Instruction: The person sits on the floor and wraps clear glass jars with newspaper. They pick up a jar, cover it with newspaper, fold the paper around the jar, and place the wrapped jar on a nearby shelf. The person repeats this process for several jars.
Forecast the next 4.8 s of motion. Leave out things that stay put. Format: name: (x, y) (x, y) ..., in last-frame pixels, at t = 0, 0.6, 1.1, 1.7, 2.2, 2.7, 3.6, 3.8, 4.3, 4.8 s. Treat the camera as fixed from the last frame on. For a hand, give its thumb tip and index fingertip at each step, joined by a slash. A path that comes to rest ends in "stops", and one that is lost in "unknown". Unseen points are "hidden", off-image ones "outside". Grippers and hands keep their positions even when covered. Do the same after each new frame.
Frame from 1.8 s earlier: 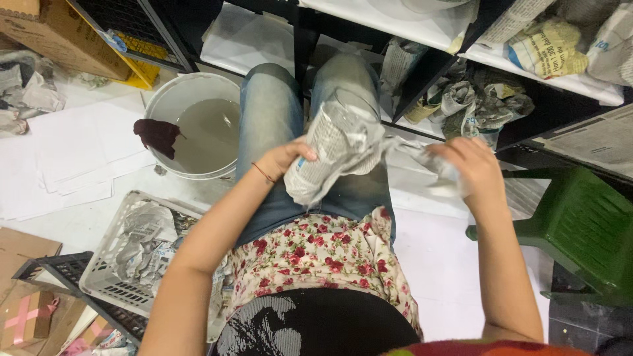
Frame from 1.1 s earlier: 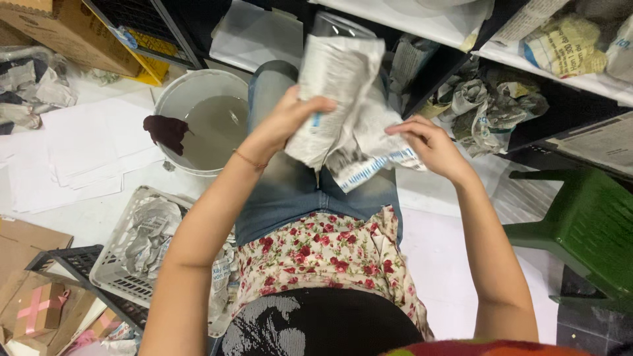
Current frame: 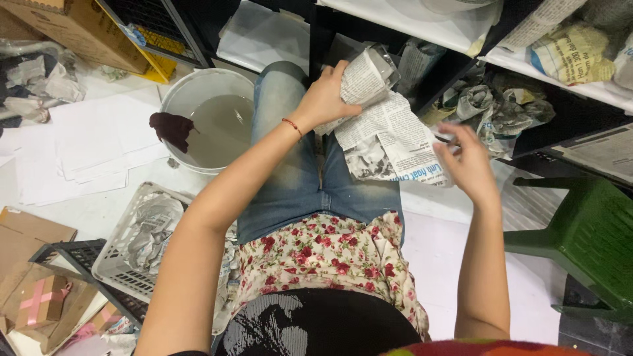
clear glass jar: (360, 82) (351, 83) (347, 90) (339, 98) (354, 99) (351, 106) (340, 106) (342, 103) (343, 109) (346, 130)
newspaper sheet with blue headline: (384, 127) (353, 114) (349, 118) (366, 133) (382, 125) (371, 125) (340, 102) (341, 99) (345, 103) (351, 121)
left hand: (357, 111)/(347, 62) (345, 108)/(340, 67) (336, 122)/(338, 78) (329, 128)/(330, 78) (339, 108)/(350, 66) (341, 133)/(338, 84) (325, 118)/(321, 109) (324, 100)/(318, 109) (329, 91)/(320, 75) (352, 162)/(336, 102)
right hand: (433, 144)/(437, 123) (384, 121)/(389, 124) (369, 139)/(380, 134) (421, 164)/(426, 163) (437, 172)/(440, 171) (414, 145)/(421, 143) (359, 74)/(349, 62) (364, 66)/(356, 61) (364, 68)/(365, 73) (364, 94)/(372, 90)

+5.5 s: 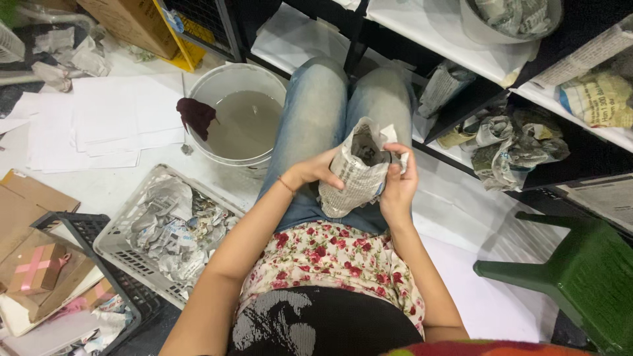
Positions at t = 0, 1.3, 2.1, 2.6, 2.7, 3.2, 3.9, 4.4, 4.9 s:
clear glass jar: (358, 172) (367, 169) (365, 173) (356, 172) (359, 171) (357, 177) (363, 166) (373, 154) (393, 143)
newspaper sheet with blue headline: (358, 172) (368, 167) (366, 170) (355, 166) (359, 167) (357, 175) (363, 166) (373, 152) (393, 141)
left hand: (342, 188)/(360, 142) (373, 198)/(367, 138) (375, 188)/(367, 161) (365, 170)/(350, 143) (372, 181)/(355, 150) (360, 206)/(347, 176) (369, 202)/(361, 133) (375, 186)/(364, 123) (386, 173)/(373, 116)
right hand: (394, 165)/(386, 148) (420, 155)/(401, 160) (411, 160)/(396, 149) (380, 169)/(373, 167) (383, 170)/(373, 165) (382, 178)/(371, 181) (389, 171)/(389, 169) (401, 160)/(395, 146) (364, 155)/(429, 121)

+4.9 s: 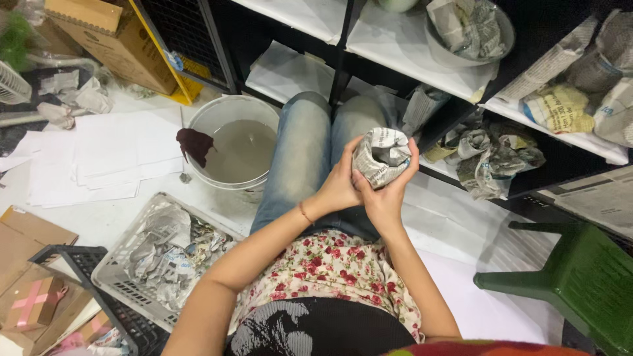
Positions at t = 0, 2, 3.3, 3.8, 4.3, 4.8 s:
clear glass jar: (381, 160) (449, 105) hidden hidden hidden hidden
newspaper sheet with blue headline: (381, 158) (449, 105) hidden hidden hidden hidden
left hand: (377, 189)/(361, 136) (427, 93)/(438, 97) (217, 278)/(201, 269) (211, 256)/(207, 257) (196, 227)/(180, 220) (205, 213)/(173, 192)
right hand: (355, 172)/(411, 138) (436, 106)/(455, 102) (216, 225)/(217, 216) (211, 228)/(210, 225) (198, 210)/(204, 208) (215, 205)/(193, 182)

